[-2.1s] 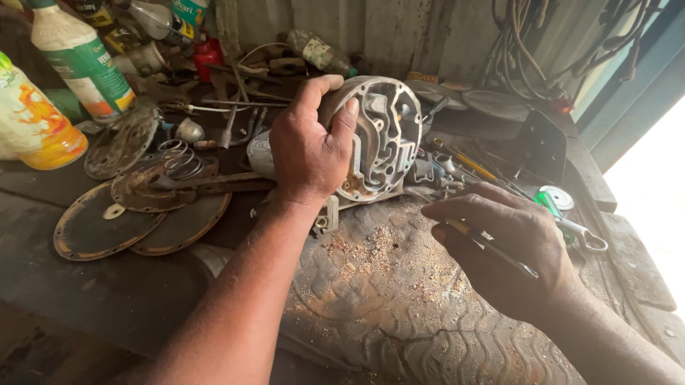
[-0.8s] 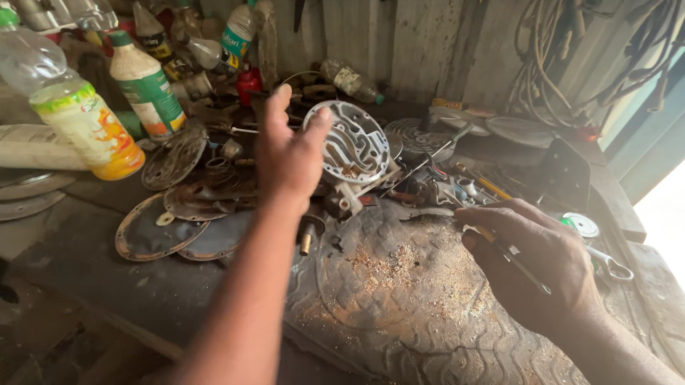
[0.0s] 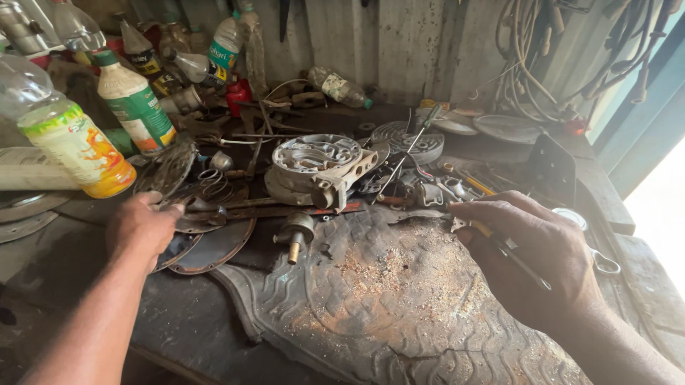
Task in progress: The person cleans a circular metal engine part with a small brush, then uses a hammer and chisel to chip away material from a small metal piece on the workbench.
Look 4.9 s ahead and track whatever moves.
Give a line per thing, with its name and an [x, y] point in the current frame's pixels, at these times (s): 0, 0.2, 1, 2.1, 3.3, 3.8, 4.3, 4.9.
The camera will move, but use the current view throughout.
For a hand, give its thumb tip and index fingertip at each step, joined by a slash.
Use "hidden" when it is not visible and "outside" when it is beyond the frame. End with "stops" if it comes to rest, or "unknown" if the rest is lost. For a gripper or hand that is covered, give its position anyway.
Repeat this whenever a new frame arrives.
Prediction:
small thin yellow-handled tool: [505, 250] [507, 254] hidden [408, 208] [441, 210] stops
dark round metal cover plate: [193, 217] [179, 202] [210, 177] [211, 204] stops
long flat hacksaw blade: [280, 212] [280, 212] [280, 212] [229, 221] [352, 322] [358, 289] [368, 275] [441, 272]
left hand: [178, 209]/[155, 198] [160, 196]/[147, 182] [254, 217]/[256, 206] [160, 196]/[163, 198] [253, 293]/[247, 256] [261, 295]/[256, 268] [268, 297]/[260, 271] [275, 304]/[271, 281]
right hand: [462, 234]/[452, 210] [464, 233]/[454, 211] [445, 254]/[447, 243] [364, 219]/[367, 202] [376, 358]/[366, 320] [380, 324]/[368, 291] [377, 331]/[377, 305] [434, 310]/[436, 276]

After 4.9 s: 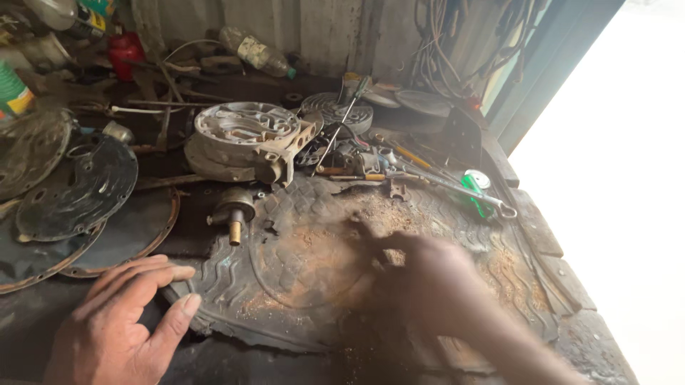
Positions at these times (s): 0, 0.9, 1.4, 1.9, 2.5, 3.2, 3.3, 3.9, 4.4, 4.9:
long flat hacksaw blade: [364, 235] [327, 218] [361, 244] [369, 253] [390, 249] [371, 311] [370, 302] [398, 265] [444, 239] [523, 229]
left hand: [187, 301]/[178, 276] [288, 241]/[278, 241] [333, 283]/[333, 292] [324, 286]/[325, 310] [349, 276]/[352, 285] [271, 279]/[254, 253] [264, 274]/[248, 252] [272, 284]/[257, 266] [272, 283]/[256, 268] [264, 280]/[248, 266]
right hand: [362, 271]/[359, 240] [384, 200]/[382, 197] [407, 201]/[389, 206] [419, 214]/[406, 218] [449, 215]/[434, 221] [419, 346]/[395, 307] [402, 346]/[386, 291] [436, 290]/[416, 276] [461, 261]/[452, 241] [522, 272]/[510, 253]

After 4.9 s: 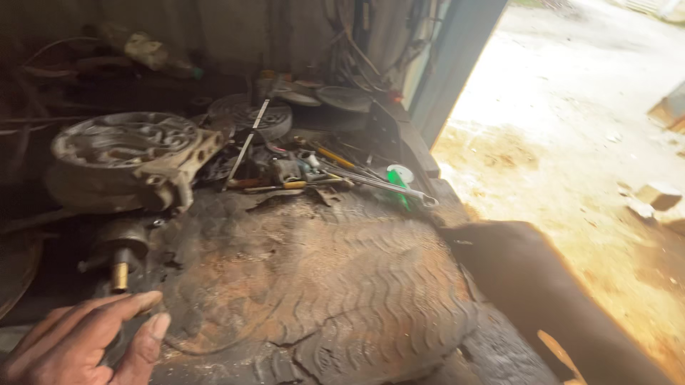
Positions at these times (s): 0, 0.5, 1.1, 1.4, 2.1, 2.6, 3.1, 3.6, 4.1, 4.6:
long flat hacksaw blade: [437, 225] [451, 217] [235, 371] [389, 262] [402, 219] [400, 214] [352, 213] [375, 173] [372, 171] [378, 237]
small rusty metal bracket: [327, 197] [327, 197] [327, 197] [327, 197] [327, 197] [327, 197] [327, 197] [314, 199] [317, 259] [306, 266]
left hand: [160, 321]/[140, 306] [148, 321]/[129, 306] [99, 311]/[90, 292] [103, 317]/[92, 303] [110, 321]/[102, 305] [118, 316]/[107, 300] [151, 303]/[134, 291] [303, 185]/[296, 201] [305, 253]/[306, 245] [298, 279]/[309, 246]
right hand: [433, 270]/[423, 252] [497, 236]/[462, 223] [296, 381]/[269, 357] [392, 267]/[373, 249] [377, 251]/[361, 239] [410, 256]/[408, 242] [381, 230]/[365, 220] [397, 199]/[392, 184] [395, 195]/[387, 186] [415, 256]/[383, 231]

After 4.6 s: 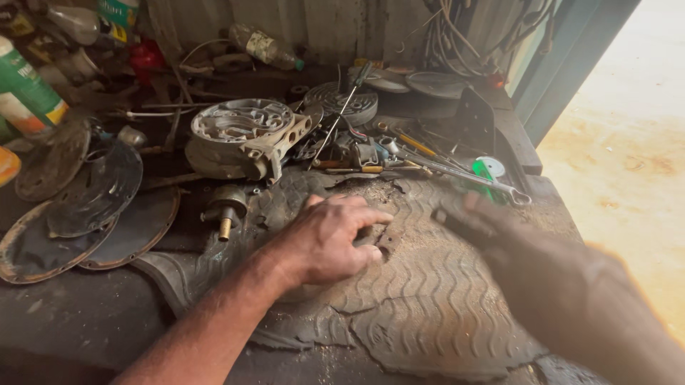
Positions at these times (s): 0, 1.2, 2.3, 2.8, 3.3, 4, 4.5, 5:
long flat hacksaw blade: [458, 227] [432, 257] [605, 309] [605, 310] [445, 266] [622, 329] [611, 319] [627, 341]
small rusty metal bracket: [380, 246] [409, 258] [394, 247] [399, 247] [411, 256] [396, 259] [403, 252] [409, 259]
left hand: [371, 256]/[385, 227] [401, 276]/[399, 248] [404, 267]/[398, 244] [402, 270]/[392, 248] [393, 269]/[398, 243] [400, 272]/[387, 258] [405, 269]/[396, 259] [401, 269]/[395, 260]
right hand: [499, 252]/[465, 221] [473, 286]/[437, 260] [450, 267]/[423, 248] [451, 270]/[423, 248] [477, 292]/[444, 263] [467, 282]/[437, 258] [445, 264]/[416, 240] [446, 268]/[417, 249]

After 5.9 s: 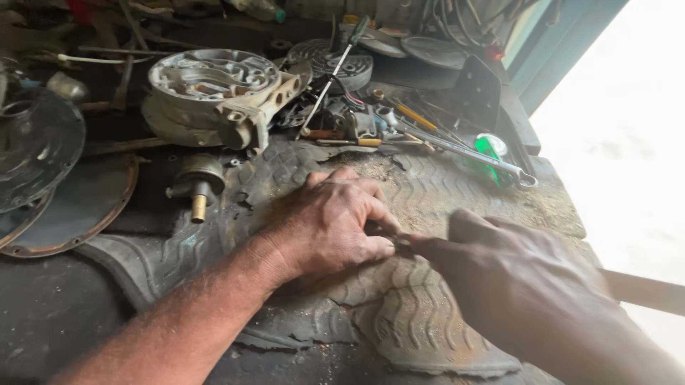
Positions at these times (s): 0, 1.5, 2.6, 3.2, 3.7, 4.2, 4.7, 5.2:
long flat hacksaw blade: [637, 291] outside outside [489, 216] [453, 233] [440, 246] [642, 271] [662, 291]
small rusty metal bracket: [398, 245] [429, 250] [437, 255] [415, 236] [413, 241] [415, 240] [411, 241] [417, 249]
left hand: [395, 256]/[397, 236] [417, 260]/[419, 251] [417, 265]/[416, 248] [398, 235]/[404, 233] [404, 250]/[407, 231] [402, 245]/[405, 230] [409, 251]/[410, 232] [402, 248]/[399, 234]
right hand: [456, 261]/[424, 242] [482, 257]/[430, 232] [481, 273]/[436, 249] [510, 255]/[488, 217] [475, 256]/[448, 232] [453, 247]/[418, 234] [462, 259]/[430, 242] [450, 253]/[401, 234]

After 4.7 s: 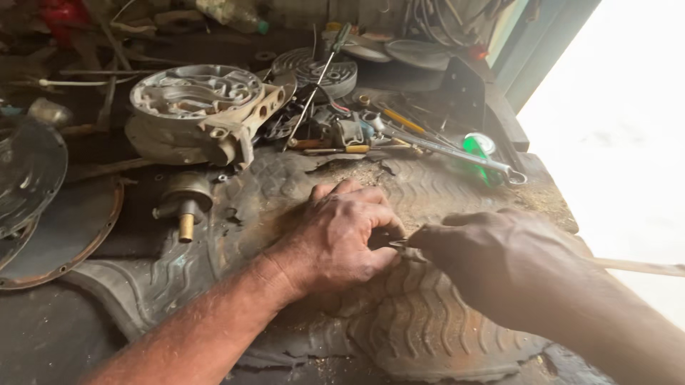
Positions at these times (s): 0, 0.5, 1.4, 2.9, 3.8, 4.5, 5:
long flat hacksaw blade: [632, 266] [651, 286] [420, 249] [446, 240] [561, 101] [472, 125] [474, 123]
small rusty metal bracket: [400, 248] [407, 255] [407, 251] [407, 252] [416, 260] [404, 245] [393, 243]
left hand: [400, 258]/[400, 238] [392, 255]/[390, 241] [394, 263]/[398, 242] [393, 260]/[386, 249] [373, 210]/[379, 184] [386, 255]/[382, 233] [398, 256]/[375, 239]
right hand: [453, 262]/[421, 247] [440, 258]/[390, 241] [496, 290]/[446, 255] [512, 278]/[477, 249] [504, 211]/[487, 215] [428, 222]/[425, 198] [410, 229]/[415, 212]

